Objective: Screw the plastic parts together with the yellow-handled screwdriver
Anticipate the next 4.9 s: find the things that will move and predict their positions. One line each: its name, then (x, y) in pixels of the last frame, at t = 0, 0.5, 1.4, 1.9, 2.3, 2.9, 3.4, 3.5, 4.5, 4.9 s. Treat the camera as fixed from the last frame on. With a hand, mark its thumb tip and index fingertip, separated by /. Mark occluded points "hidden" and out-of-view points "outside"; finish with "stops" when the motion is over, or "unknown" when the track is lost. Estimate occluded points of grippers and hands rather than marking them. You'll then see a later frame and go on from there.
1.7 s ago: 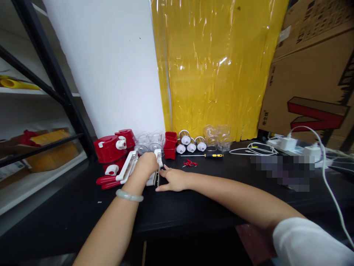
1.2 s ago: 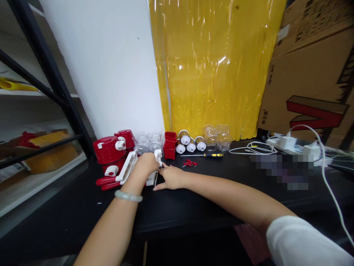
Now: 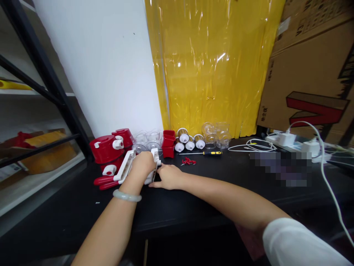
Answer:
clear plastic grater housing: (222, 135) (222, 135) (222, 135) (222, 135) (222, 135) (222, 134) (238, 121) (241, 117) (176, 141) (175, 140)
left hand: (153, 161)/(150, 161) (154, 161)/(151, 161) (159, 156)/(149, 159) (155, 147)/(146, 150) (170, 148)/(169, 146) (175, 152)/(175, 154) (177, 154)/(176, 156) (178, 155)/(177, 157) (163, 140)/(177, 143) (161, 139)/(177, 142)
right hand: (148, 187)/(156, 177) (147, 187)/(158, 177) (149, 188)/(158, 177) (166, 159)/(177, 163) (223, 134)/(228, 126) (218, 141)/(227, 135) (230, 130)/(245, 121) (231, 127)/(249, 116) (202, 150)/(203, 147) (210, 156)/(208, 153)

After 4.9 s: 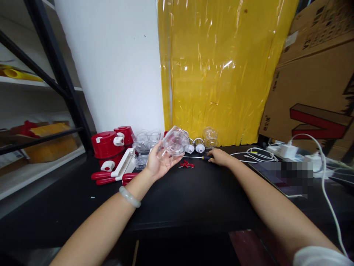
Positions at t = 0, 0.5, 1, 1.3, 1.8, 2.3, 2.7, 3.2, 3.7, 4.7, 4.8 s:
clear plastic grater housing: (175, 142) (164, 136) (163, 130) (151, 130) (152, 133) (159, 137) stops
yellow and black handled screwdriver: (204, 157) (208, 151) (215, 138) (214, 138) (207, 137) (210, 136) stops
left hand: (162, 140)/(177, 144) (153, 137)/(163, 138) (160, 140)/(155, 136) (155, 138)/(149, 136) (157, 139)/(152, 141) (169, 148)/(156, 136) (150, 136)/(153, 136) (153, 139)/(152, 133) (154, 139)/(153, 134) stops
right hand: (209, 161)/(207, 158) (211, 154)/(213, 152) (220, 139)/(220, 143) (220, 138)/(220, 142) (213, 137)/(213, 140) (216, 137)/(217, 138) (215, 136)/(218, 136) (218, 132)/(219, 136) (223, 131)/(219, 134) (221, 133)/(222, 134) (221, 135)/(222, 133)

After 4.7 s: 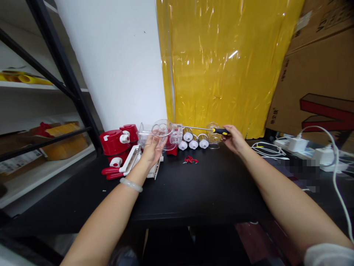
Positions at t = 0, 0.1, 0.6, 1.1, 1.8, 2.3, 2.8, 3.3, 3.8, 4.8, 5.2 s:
right hand: (224, 127)/(226, 128) (225, 130)/(226, 128) (226, 125)/(225, 130) (232, 121)/(227, 129) (233, 121)/(227, 129) (231, 124)/(227, 128) (226, 128)/(228, 127) (226, 125)/(227, 128) (233, 120)/(226, 130) (225, 127)/(227, 127) (232, 120)/(227, 129)

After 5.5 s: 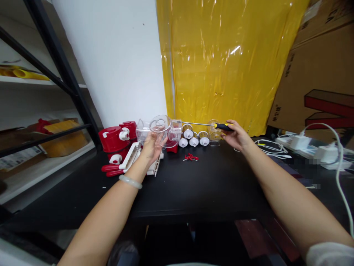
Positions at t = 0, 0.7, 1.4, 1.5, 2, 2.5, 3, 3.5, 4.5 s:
right hand: (227, 125)/(229, 123) (229, 125)/(230, 123) (237, 117)/(232, 123) (243, 115)/(231, 124) (228, 126)/(230, 123) (230, 119)/(230, 125) (233, 117)/(229, 126) (236, 117)/(232, 124) (230, 125)/(232, 123)

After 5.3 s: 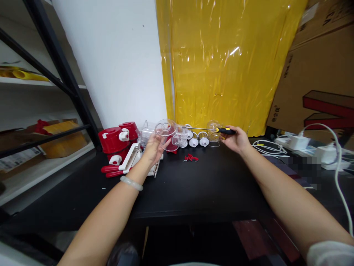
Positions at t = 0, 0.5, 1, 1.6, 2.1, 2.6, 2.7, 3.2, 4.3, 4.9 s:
left hand: (159, 135)/(162, 130) (156, 133)/(159, 131) (156, 131)/(154, 132) (165, 133)/(168, 137) (164, 136)/(169, 138) (165, 136)/(168, 138) stops

